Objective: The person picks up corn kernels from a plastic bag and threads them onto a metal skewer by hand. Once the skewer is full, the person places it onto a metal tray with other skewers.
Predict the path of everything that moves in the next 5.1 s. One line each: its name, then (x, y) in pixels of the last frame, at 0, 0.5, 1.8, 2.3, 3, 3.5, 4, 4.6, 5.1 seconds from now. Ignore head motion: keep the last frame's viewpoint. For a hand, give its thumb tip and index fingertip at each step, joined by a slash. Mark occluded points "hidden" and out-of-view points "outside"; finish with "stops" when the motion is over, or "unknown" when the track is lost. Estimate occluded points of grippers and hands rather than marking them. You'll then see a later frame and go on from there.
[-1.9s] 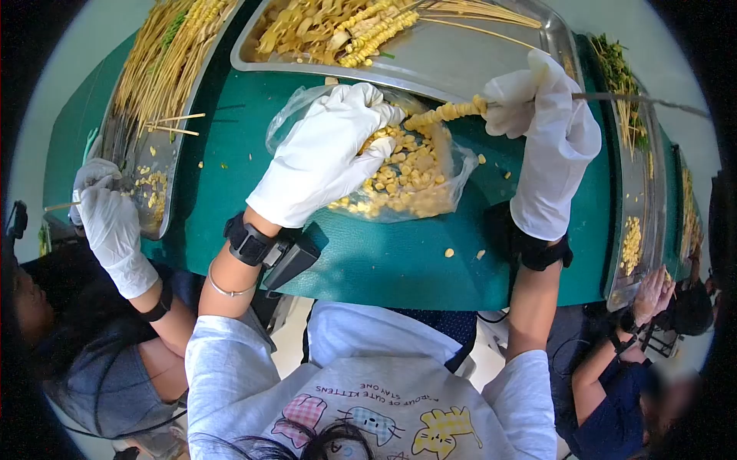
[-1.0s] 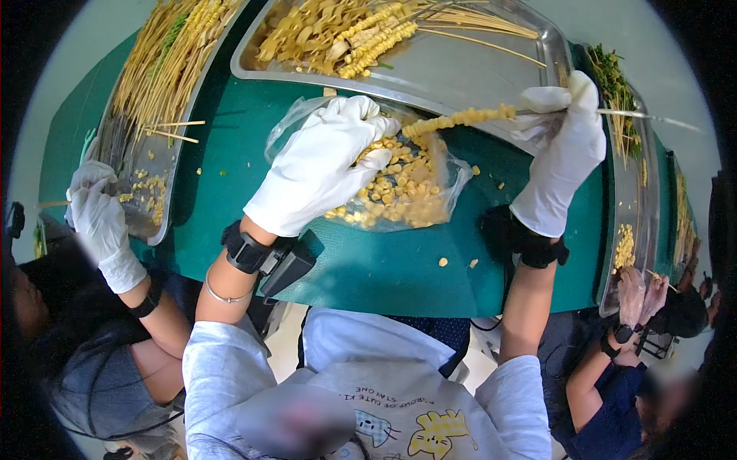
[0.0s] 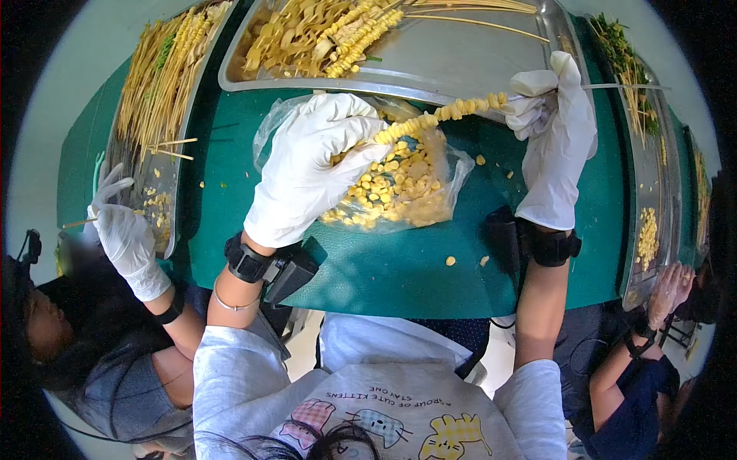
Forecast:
metal skewer with corn kernels: (493, 102) (487, 105) (397, 142) (424, 68) (381, 42) (405, 39) (410, 59) (414, 73) (388, 73)
left hand: (376, 151)/(377, 131) (381, 159)/(378, 138) (294, 82)/(324, 86) (346, 131)/(378, 152) (363, 136)/(389, 153) (373, 156)/(395, 173) (378, 158)/(395, 177) (374, 160)/(397, 170) (366, 146)/(387, 162)
right hand: (571, 64)/(529, 71) (551, 56)/(510, 80) (410, 261)/(371, 178) (400, 171)/(400, 53) (498, 89)/(465, 83) outside outside outside/(450, 13) outside/(406, 26)

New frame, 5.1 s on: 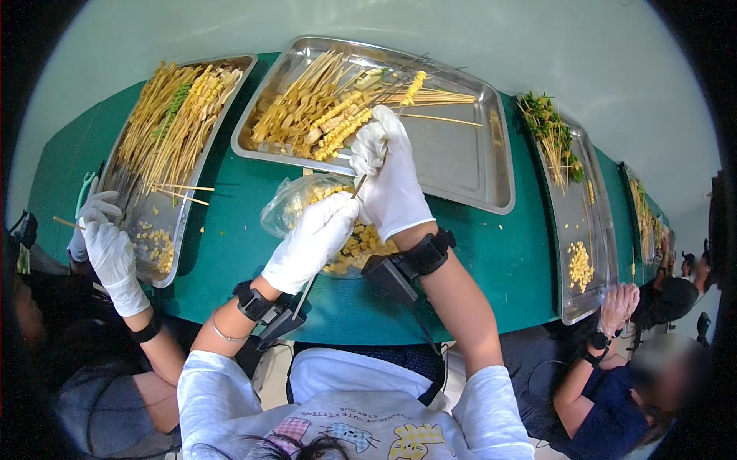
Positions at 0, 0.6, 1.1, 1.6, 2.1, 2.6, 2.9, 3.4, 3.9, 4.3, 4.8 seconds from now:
metal skewer with corn kernels: (368, 163) (385, 170) (384, 170) (385, 173) (384, 175) (384, 176) (376, 168) (377, 168) (352, 154) (354, 158) (349, 151)
right hand: (383, 106)/(383, 133) (461, 73)/(414, 67) (444, 75)/(427, 84) (449, 82)/(431, 94) (449, 86)/(429, 97) (446, 89)/(425, 104) (423, 93)/(399, 105) (471, 94)/(425, 88) (414, 120)/(393, 132) (386, 166)/(382, 161) (387, 158)/(381, 160)

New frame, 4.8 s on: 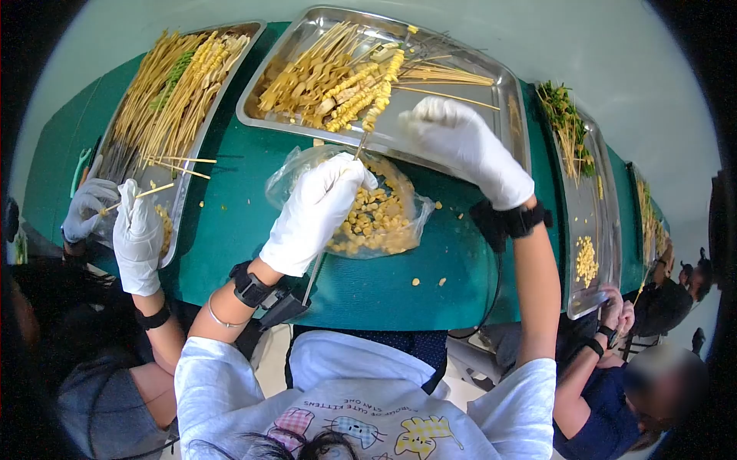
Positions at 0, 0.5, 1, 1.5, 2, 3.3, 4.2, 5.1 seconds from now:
metal skewer with corn kernels: (370, 122) (377, 125) (394, 140) (399, 144) (399, 148) (419, 133) (463, 156) (458, 159)
left hand: (357, 175)/(368, 190) (361, 183)/(371, 195) (370, 195)/(376, 205) (374, 196)/(377, 209) (374, 198)/(377, 212) (357, 175)/(366, 165) (368, 182)/(370, 160) (365, 184)/(374, 158)
right hand: (410, 132)/(403, 134) (443, 122)/(422, 126) (468, 47)/(447, 42) (466, 56)/(448, 49) (470, 61)/(448, 54) (433, 142)/(420, 136) (500, 141)/(469, 143) (498, 147)/(469, 143)

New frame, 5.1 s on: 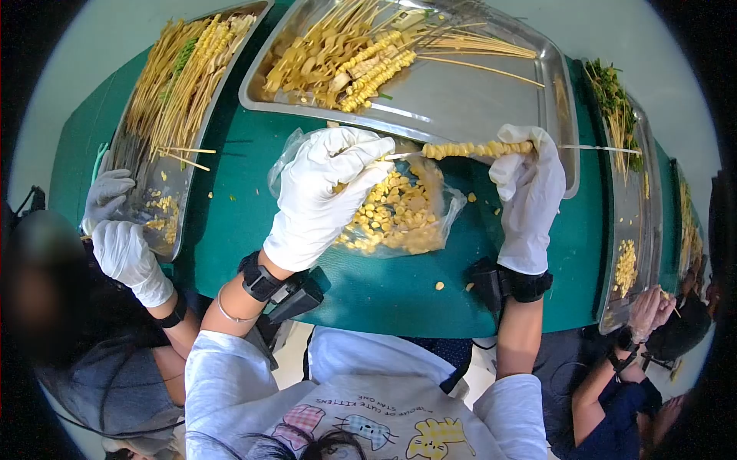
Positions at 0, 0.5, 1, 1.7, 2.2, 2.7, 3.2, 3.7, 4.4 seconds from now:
handful of corn kernels: (342, 186) (348, 177) (343, 175) (343, 168) (345, 166) (343, 167) (342, 172) (346, 175) (354, 169)
left hand: (381, 176)/(390, 145) (378, 167)/(379, 149) (373, 161)/(374, 145) (373, 158)/(372, 140) (375, 156)/(372, 140) (373, 157)/(369, 144) (376, 164)/(373, 146) (373, 162)/(376, 147) (379, 163)/(380, 140)
right hand: (545, 136)/(510, 127) (547, 134)/(504, 131) (542, 131)/(499, 128) (542, 132)/(497, 128) (543, 132)/(496, 128) (542, 133)/(495, 131) (538, 134)/(497, 131) (526, 131)/(478, 136) (535, 133)/(491, 130)

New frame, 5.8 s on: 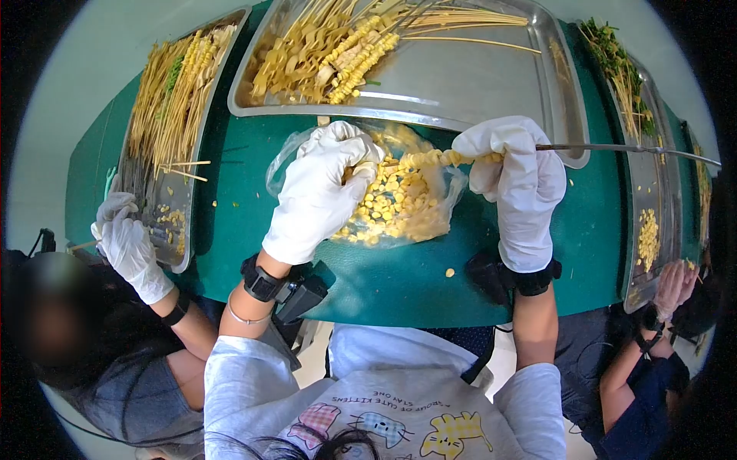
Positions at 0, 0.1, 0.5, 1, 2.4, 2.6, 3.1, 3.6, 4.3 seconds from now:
metal skewer with corn kernels: (484, 155) (481, 156) (474, 163) (465, 160) (509, 137) (513, 135) (509, 134) (502, 134) (502, 133)
left hand: (366, 173)/(369, 161) (365, 173)/(369, 159) (369, 171)/(372, 158) (368, 171)/(371, 158) (372, 169)/(377, 156) (378, 170)/(378, 150) (374, 165)/(372, 140) (369, 164)/(369, 145) (369, 160)/(367, 143)
right hand: (502, 130)/(470, 146) (499, 132)/(470, 147) (481, 145)/(455, 160) (465, 136)/(445, 159) (566, 111)/(523, 108) (567, 113)/(541, 92) (561, 114)/(526, 103) (555, 106)/(511, 106) (559, 108)/(510, 108)

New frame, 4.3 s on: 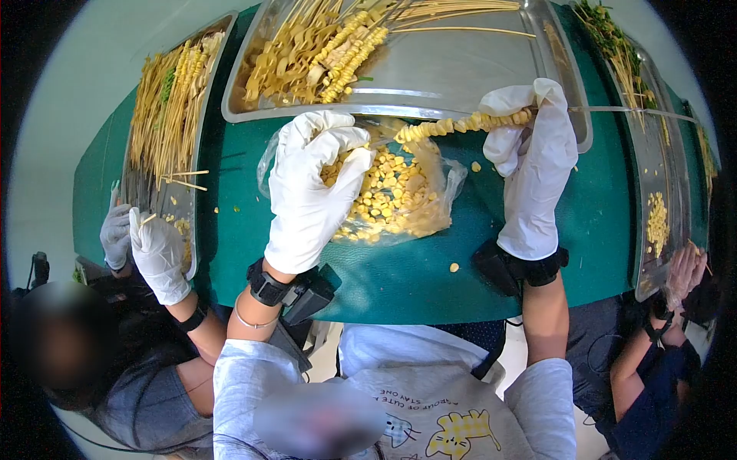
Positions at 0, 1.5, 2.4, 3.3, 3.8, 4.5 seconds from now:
right hand: (554, 90)/(502, 94) (547, 92)/(505, 83) (543, 93)/(508, 85) (542, 93)/(487, 97) (546, 85)/(494, 91) (534, 85)/(480, 101)

